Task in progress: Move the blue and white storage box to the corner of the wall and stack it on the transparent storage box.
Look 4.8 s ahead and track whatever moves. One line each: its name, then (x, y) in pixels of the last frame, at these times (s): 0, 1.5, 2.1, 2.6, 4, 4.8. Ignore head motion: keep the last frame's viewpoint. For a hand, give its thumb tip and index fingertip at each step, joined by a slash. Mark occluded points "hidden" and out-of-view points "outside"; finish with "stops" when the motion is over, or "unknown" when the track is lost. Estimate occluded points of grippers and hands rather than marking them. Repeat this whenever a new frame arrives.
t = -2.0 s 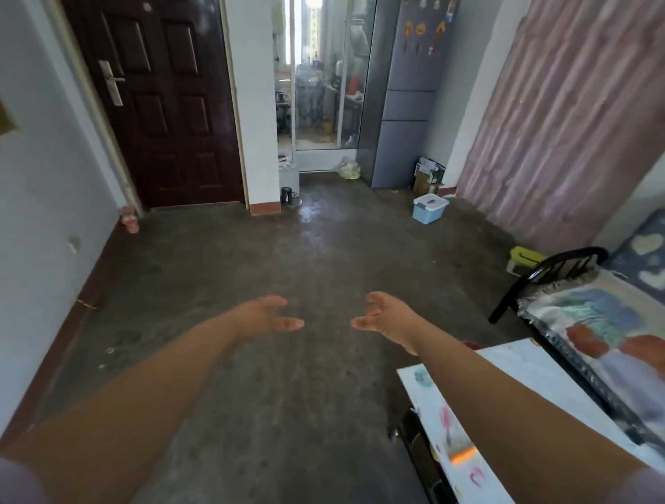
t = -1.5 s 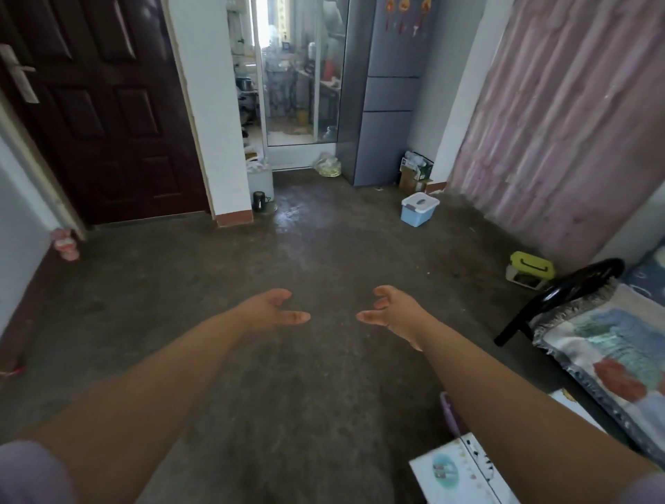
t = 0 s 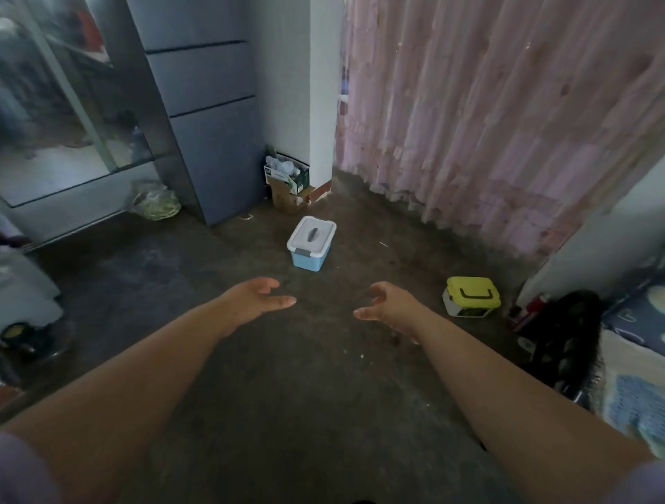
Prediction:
blue and white storage box: (311, 243) (311, 243) (311, 243) (312, 243) (308, 242) (281, 193)
left hand: (296, 298)/(280, 283) (312, 141)/(301, 149) (306, 175)/(297, 186) (307, 218)/(297, 230) (295, 223)/(288, 234) (274, 163)/(263, 177)
right hand: (351, 312)/(367, 287) (333, 139)/(336, 140) (320, 164)/(322, 169) (316, 206)/(319, 208) (309, 204)/(314, 200) (292, 146)/(295, 142)

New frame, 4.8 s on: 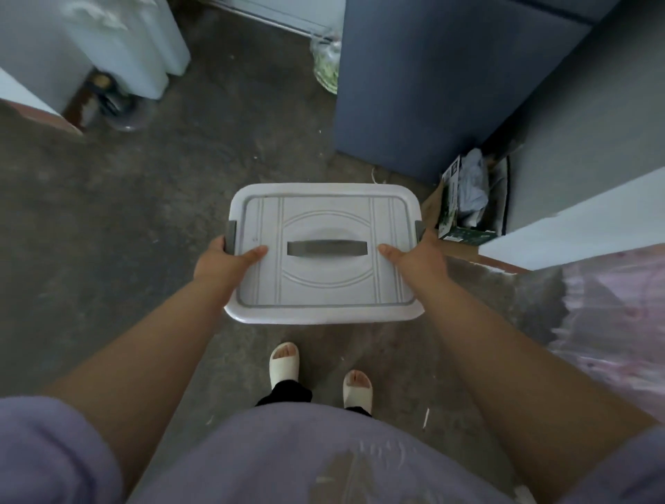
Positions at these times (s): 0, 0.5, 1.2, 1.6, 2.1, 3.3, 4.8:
blue and white storage box: (325, 251) (265, 268) outside outside outside outside hidden
left hand: (265, 244)/(238, 238) (176, 325)/(139, 329) outside outside outside unknown
right hand: (380, 242)/(427, 229) (318, 245)/(359, 205) outside outside outside unknown

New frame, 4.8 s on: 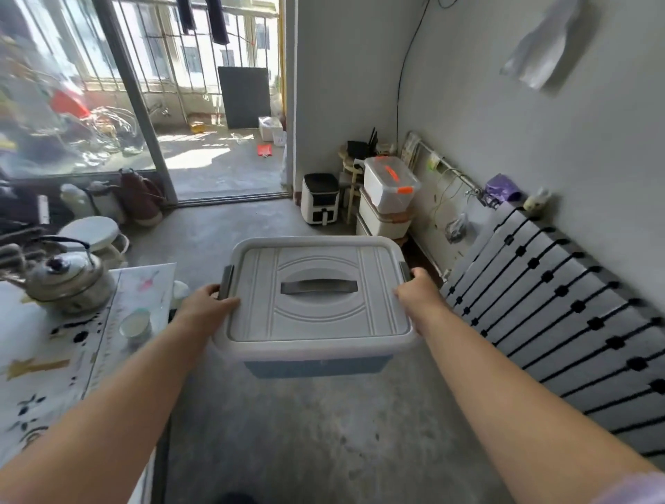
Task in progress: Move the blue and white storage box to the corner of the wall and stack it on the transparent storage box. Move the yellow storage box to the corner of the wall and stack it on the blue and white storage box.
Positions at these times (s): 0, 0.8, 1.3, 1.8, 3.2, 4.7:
blue and white storage box: (317, 303) (298, 161) (319, 122) (332, 108) (394, 127) (394, 114)
left hand: (240, 300)/(228, 288) (257, 148)/(253, 143) (285, 114)/(285, 112) (308, 100)/(311, 100) (377, 130)/(387, 128) (401, 132)/(415, 139)
right hand: (404, 286)/(403, 273) (353, 166)/(358, 170) (364, 130)/(370, 129) (366, 123)/(372, 126) (406, 154)/(418, 157) (399, 141)/(410, 149)

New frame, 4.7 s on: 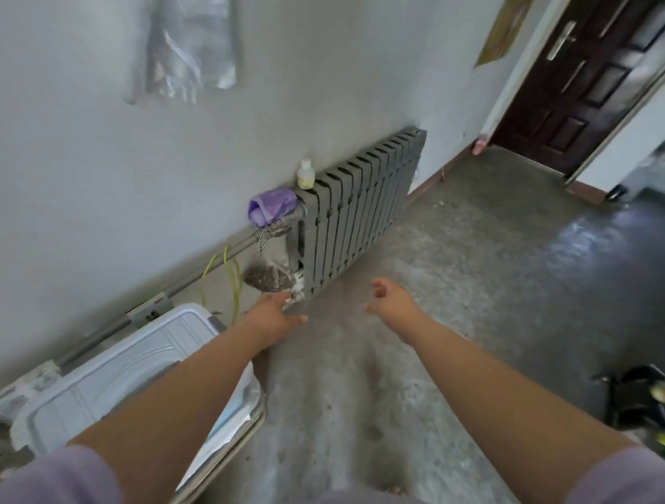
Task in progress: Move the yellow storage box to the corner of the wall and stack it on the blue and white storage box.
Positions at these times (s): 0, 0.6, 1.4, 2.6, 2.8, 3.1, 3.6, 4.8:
left hand: (309, 318)/(289, 295) (533, 266)/(499, 242) (590, 210)/(576, 204) outside outside outside outside outside
right hand: (365, 305)/(372, 283) (570, 272)/(580, 259) (633, 233)/(645, 234) outside outside outside outside outside

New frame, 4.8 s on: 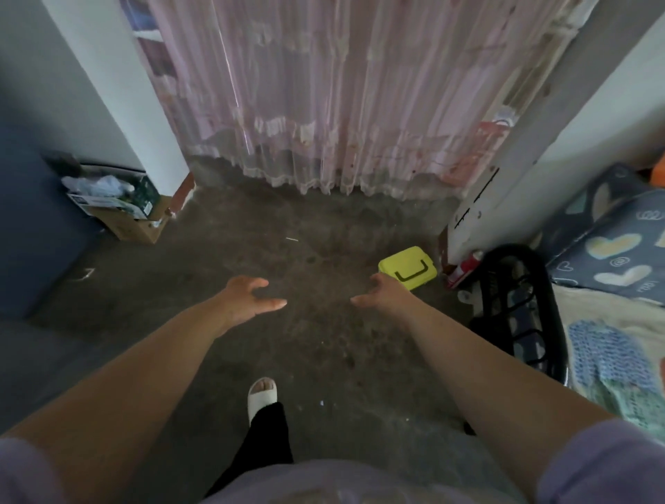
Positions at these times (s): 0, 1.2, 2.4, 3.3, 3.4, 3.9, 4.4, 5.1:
yellow-lidded storage box: (407, 268) (407, 268) (409, 270) (419, 268) (428, 263) (470, 231) (520, 187) (576, 238)
left hand: (285, 301)/(267, 281) (428, 174)/(421, 174) (417, 261)/(426, 252) (423, 252)/(419, 241) (431, 246)/(429, 236) (474, 207)/(469, 202) (530, 153)/(528, 156) (605, 189)/(616, 202)
right hand: (346, 298)/(370, 278) (456, 191)/(470, 204) (401, 271)/(389, 280) (430, 277)/(436, 296) (441, 273)/(448, 291) (494, 240)/(506, 262) (552, 190)/(572, 217) (607, 252)/(629, 303)

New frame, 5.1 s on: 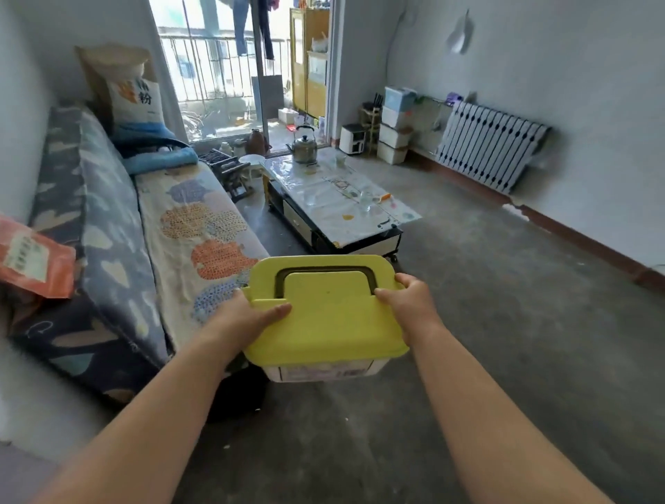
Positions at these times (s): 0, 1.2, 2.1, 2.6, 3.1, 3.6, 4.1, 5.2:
yellow-lidded storage box: (325, 315) (497, 188) (530, 148) (503, 124) (467, 108) (423, 93) (404, 83) (388, 70)
left hand: (291, 303)/(257, 298) (481, 170)/(459, 172) (519, 137)/(500, 139) (494, 113)/(479, 114) (460, 101)/(447, 104) (416, 86)/(405, 88) (398, 77)/(390, 78) (381, 63)/(376, 65)
right hand: (374, 288)/(394, 273) (533, 182)/(548, 182) (555, 138)/(561, 138) (523, 116)/(526, 118) (478, 100)/(478, 100) (435, 89)/(435, 90) (413, 78)/(415, 79) (398, 66)/(402, 67)

